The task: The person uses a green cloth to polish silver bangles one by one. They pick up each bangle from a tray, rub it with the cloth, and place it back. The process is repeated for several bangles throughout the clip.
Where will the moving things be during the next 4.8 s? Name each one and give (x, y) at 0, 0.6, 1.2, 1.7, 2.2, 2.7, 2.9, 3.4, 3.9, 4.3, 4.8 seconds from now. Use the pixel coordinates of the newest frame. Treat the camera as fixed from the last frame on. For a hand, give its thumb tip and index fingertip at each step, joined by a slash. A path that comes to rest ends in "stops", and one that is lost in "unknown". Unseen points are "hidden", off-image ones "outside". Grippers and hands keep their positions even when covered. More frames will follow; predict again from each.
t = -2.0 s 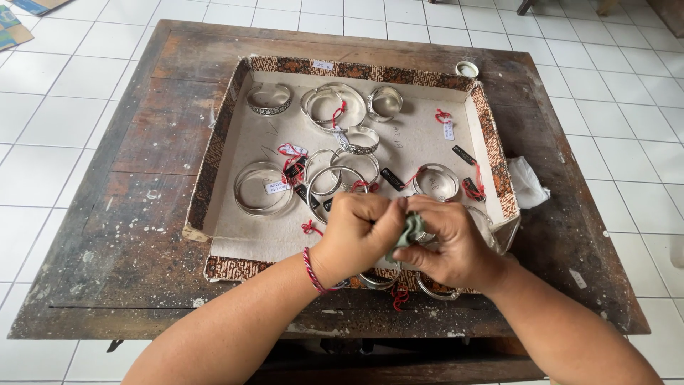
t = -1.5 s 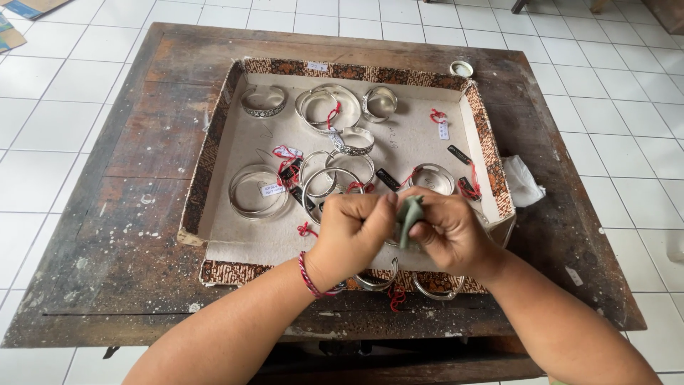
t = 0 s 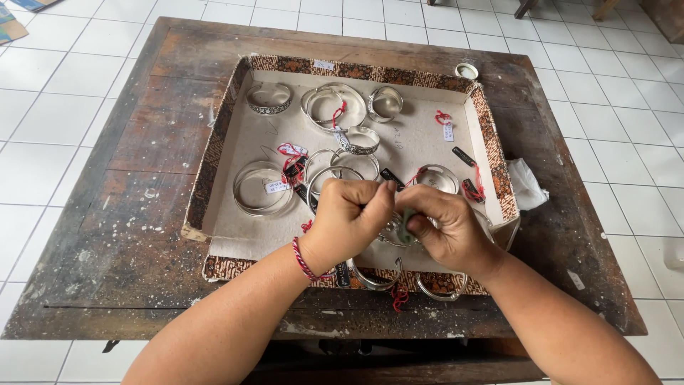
green polishing cloth: (406, 226) (427, 192) (401, 223) (388, 218) (413, 206) (412, 225) (413, 237) (406, 224) (399, 224) (413, 210) (413, 212)
engraved silver bangle: (394, 219) (412, 200) (397, 211) hidden hidden hidden hidden hidden hidden (401, 217) hidden
left hand: (390, 183)/(370, 226) (400, 190)/(383, 232) (391, 183)/(370, 227) (383, 177)/(376, 222) (388, 176)/(375, 226) (394, 189)/(379, 233) (400, 199)/(382, 239) (390, 184)/(373, 230) (389, 182)/(373, 227) (406, 201)/(390, 242) (407, 200)/(384, 242)
right hand: (408, 222)/(386, 217) (437, 194)/(426, 185) (401, 226)/(391, 222) (393, 235)/(395, 228) (406, 217)/(397, 227) (403, 239)/(394, 231) (404, 239)/(395, 242) (394, 232)/(396, 236) (399, 231)/(390, 233) (408, 228)/(397, 235) (408, 230)/(398, 231)

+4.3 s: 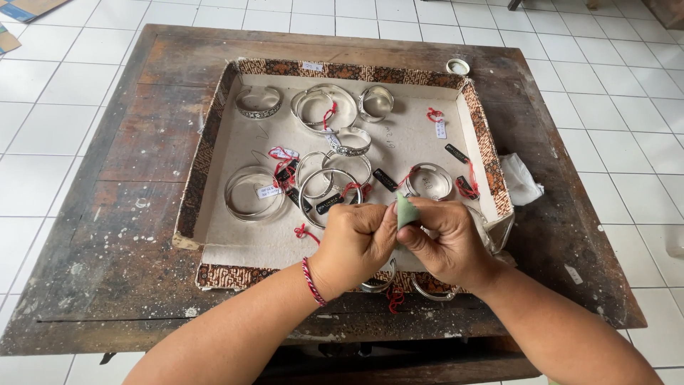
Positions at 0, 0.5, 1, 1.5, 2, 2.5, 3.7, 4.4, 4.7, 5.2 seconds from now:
green polishing cloth: (405, 212) (405, 214) (404, 219) (403, 230) (393, 235) (409, 221) (399, 234) (395, 226) (429, 159) (387, 215)
engraved silver bangle: (393, 219) hidden hidden hidden hidden (390, 220) hidden (379, 221) (376, 214) (377, 215)
left hand: (398, 203)/(384, 245) (399, 202)/(378, 245) (384, 182)/(372, 228) (390, 186)/(374, 233) (394, 189)/(383, 233) (387, 195)/(389, 221) (386, 201)/(371, 227) (378, 187)/(363, 221) (361, 169)/(351, 209) (364, 173)/(355, 212)
right hand: (400, 230)/(391, 237) (401, 232)/(392, 233) (400, 220)/(387, 228) (395, 230)/(385, 231) (394, 221)/(384, 236) (408, 217)/(396, 228) (399, 226)/(382, 233) (395, 224)/(382, 228) (432, 165)/(423, 157) (390, 223)/(381, 215)

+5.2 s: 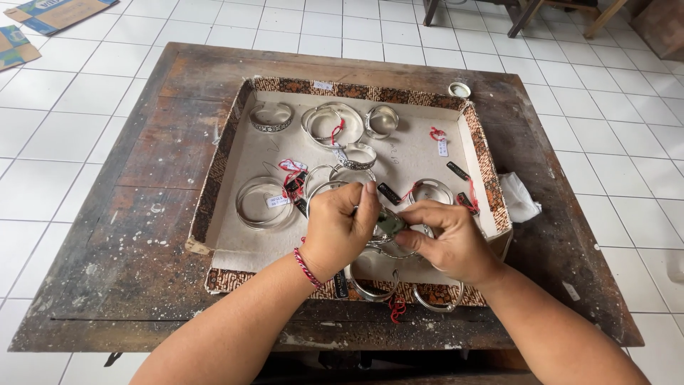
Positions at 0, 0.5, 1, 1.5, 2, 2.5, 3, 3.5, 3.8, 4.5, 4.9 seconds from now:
green polishing cloth: (391, 224) (392, 245) (399, 246) (406, 242) (400, 243) (391, 241) (413, 215) (422, 200) (418, 203) (403, 225) (398, 215)
engraved silver bangle: (382, 224) (383, 223) (393, 233) (390, 237) (387, 235) (384, 233) (378, 213) (396, 208) (395, 222) hidden hidden
left hand: (370, 183)/(361, 220) (355, 180)/(358, 219) (395, 204)/(385, 232) (382, 198)/(375, 235) (389, 208)/(374, 236) (376, 193)/(367, 231) (353, 175)/(357, 216) (381, 182)/(385, 216) (386, 195)/(380, 231) (383, 205)/(375, 240) (385, 207)/(379, 240)
right hand: (394, 232)/(385, 224) (396, 242)/(381, 246) (400, 244)/(393, 258) (405, 241)/(391, 235) (399, 243)/(381, 229) (395, 244)/(380, 240) (419, 215)/(406, 228) (427, 209)/(421, 235) (415, 210)/(415, 229) (406, 231)/(402, 221) (407, 226)/(399, 243)

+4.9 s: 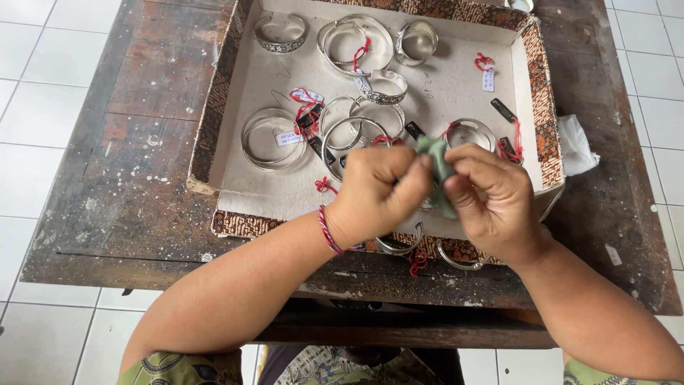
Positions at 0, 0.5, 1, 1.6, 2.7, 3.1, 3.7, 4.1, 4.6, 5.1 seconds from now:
green polishing cloth: (436, 166) (445, 145) (438, 165) (472, 152) (454, 185) (463, 183) (471, 189) (466, 184) (471, 189) (460, 182)
engraved silver bangle: hidden (422, 179) (417, 171) (443, 170) (417, 184) (424, 187) (438, 173) (445, 183) (440, 180) (436, 178)
left hand: (422, 156)/(410, 195) (408, 140)/(397, 183) (402, 129)/(396, 171) (423, 137)/(423, 176) (449, 182)/(432, 205) (447, 190)/(434, 207) (445, 184)/(447, 188) (452, 189)/(449, 191) (453, 184)/(451, 191) (447, 177)/(447, 188)
right hand: (448, 182)/(433, 200) (452, 149)/(445, 177) (449, 163)/(434, 190) (490, 148)/(465, 177) (467, 194)/(442, 199) (485, 181)/(457, 191) (463, 187)/(457, 173) (474, 179)/(456, 188) (473, 182)/(457, 186) (467, 180)/(452, 175)

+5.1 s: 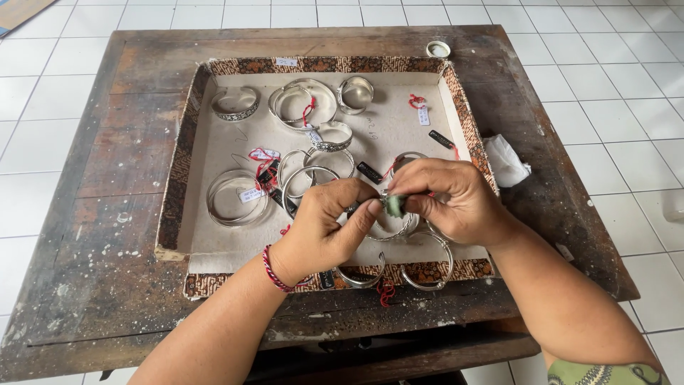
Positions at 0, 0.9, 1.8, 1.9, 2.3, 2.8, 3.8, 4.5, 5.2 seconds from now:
green polishing cloth: (394, 204) (392, 199) (394, 198) (392, 197) (388, 205) (383, 207) (377, 202) (379, 235) (370, 220)
engraved silver bangle: (373, 204) (374, 192) (373, 190) (376, 190) (376, 193) (375, 189) (373, 192) (366, 200) (359, 209)
left hand: (379, 201)/(383, 211) (372, 193)/(369, 214) (375, 189)/(378, 207) (377, 190)/(381, 208) (370, 190)/(369, 212) (369, 187)/(369, 210) (357, 179)/(356, 208) (369, 195)/(362, 223) (358, 179)/(342, 216)
right hand: (399, 201)/(387, 199) (397, 200)/(386, 198) (400, 199)/(388, 186) (398, 199)/(388, 185) (395, 206)/(385, 195) (393, 207)/(384, 195) (391, 194)/(385, 186) (383, 219)/(370, 221) (376, 220)/(360, 221)

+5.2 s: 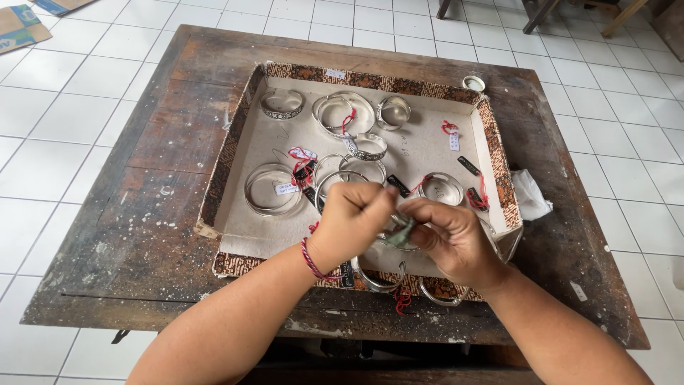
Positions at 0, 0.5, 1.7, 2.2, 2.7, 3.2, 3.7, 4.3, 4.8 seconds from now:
green polishing cloth: (402, 233) (406, 226) (407, 226) (404, 225) (412, 210) (412, 218) (416, 209) (441, 198) (403, 223)
engraved silver bangle: (392, 221) hidden (392, 220) (393, 218) (401, 219) (403, 214) (407, 209) (414, 210) (404, 209)
left hand: (395, 194)/(376, 226) (397, 195)/(379, 229) (392, 187)/(374, 225) (389, 183)/(379, 221) (392, 184)/(380, 224) (401, 185)/(394, 214) (399, 189)/(395, 207) (401, 185)/(397, 225) (395, 185)/(389, 223)
right hand: (408, 234)/(391, 234) (403, 227)/(393, 229) (418, 222)/(400, 233) (415, 222)/(403, 221) (405, 221)/(392, 222) (418, 210)/(404, 216) (419, 205)/(410, 204) (441, 197)/(426, 187) (416, 220)/(405, 201)

